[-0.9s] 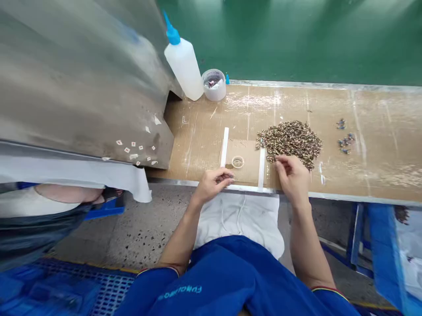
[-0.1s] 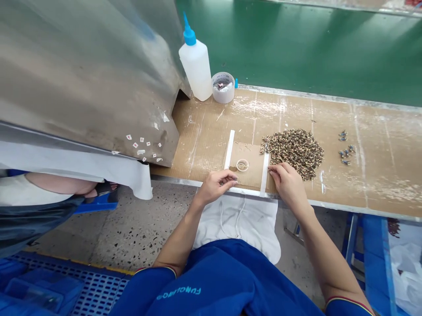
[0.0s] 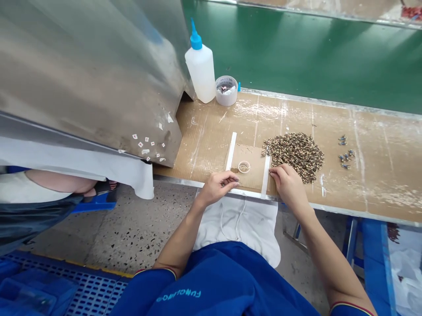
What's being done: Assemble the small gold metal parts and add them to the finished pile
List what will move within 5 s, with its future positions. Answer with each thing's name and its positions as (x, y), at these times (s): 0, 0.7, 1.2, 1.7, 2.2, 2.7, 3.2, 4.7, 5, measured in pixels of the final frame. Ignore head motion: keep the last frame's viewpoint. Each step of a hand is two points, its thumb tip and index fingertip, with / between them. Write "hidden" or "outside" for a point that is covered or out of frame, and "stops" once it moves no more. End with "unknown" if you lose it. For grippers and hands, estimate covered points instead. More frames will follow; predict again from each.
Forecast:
small gold metal cap: (270, 170) (258, 181) (245, 181) (245, 181) (242, 184) (242, 180) (242, 185) stops
right hand: (272, 172)/(267, 173) (260, 182)/(256, 180) (247, 181)/(245, 180) (246, 181)/(245, 182) (243, 184)/(243, 188) (242, 181)/(242, 183) (242, 186)/(242, 188) (245, 182)/(243, 184) (244, 183)/(243, 185)

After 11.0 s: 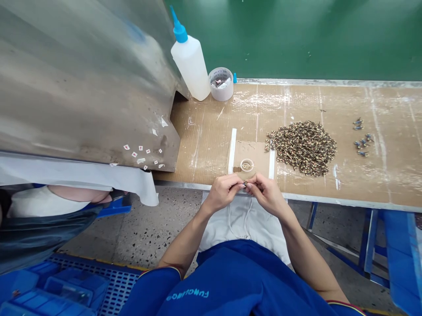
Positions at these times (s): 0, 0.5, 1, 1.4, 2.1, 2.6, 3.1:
small blue-gray piece: (244, 184) (245, 183) (245, 184) (244, 183) (246, 180) (215, 171) (222, 175)
small gold metal cap: (246, 183) (247, 182) (247, 184) (246, 183) (248, 179) (218, 168) (225, 173)
left hand: (245, 184)/(242, 191) (245, 183)/(245, 189) (246, 184)/(243, 191) (245, 183)/(241, 192) (244, 181)/(246, 187) (216, 164)/(217, 177) (218, 170)/(220, 184)
right hand: (245, 183)/(247, 188) (247, 182)/(247, 186) (247, 183)/(248, 187) (244, 183)/(249, 190) (252, 177)/(248, 178) (251, 178)/(248, 181) (252, 180)/(250, 181)

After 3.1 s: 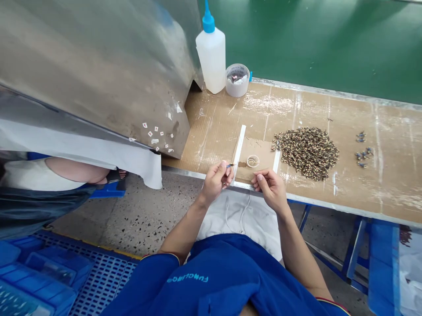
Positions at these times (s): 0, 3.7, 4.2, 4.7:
thin wooden toothpick: (261, 172) hidden (372, 165) (333, 164)
right hand: (257, 174)/(253, 176) (371, 166)/(368, 165) (369, 169)/(364, 168) (365, 170)/(364, 166)

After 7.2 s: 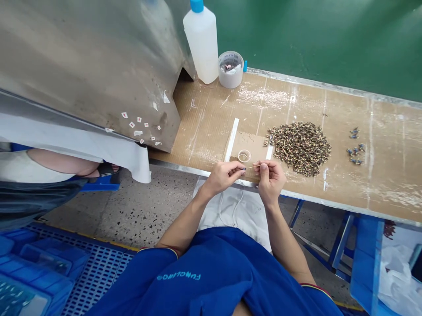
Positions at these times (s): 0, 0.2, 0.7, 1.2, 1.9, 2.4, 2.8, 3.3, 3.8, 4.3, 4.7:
small gold metal cap: hidden hidden hidden hidden hidden hidden (279, 175) (273, 172) (250, 171) (248, 173) (246, 176)
left hand: (244, 171)/(245, 174) (245, 171)/(245, 174) (244, 173)/(245, 175) (244, 172)/(243, 174) (241, 171)/(240, 169) (241, 172)/(240, 170) (241, 173)/(240, 172) (244, 175)/(242, 177) (246, 174)/(242, 179) (246, 174)/(243, 180) (244, 175)/(239, 182)
right hand: (263, 162)/(258, 164) (261, 162)/(256, 164) (257, 165)/(254, 167) (259, 164)/(255, 166) (288, 168)/(285, 164) (289, 170)/(285, 163) (281, 177)/(275, 176) (275, 173)/(271, 172) (252, 169)/(250, 171) (249, 173)/(248, 175) (245, 173)/(245, 177)

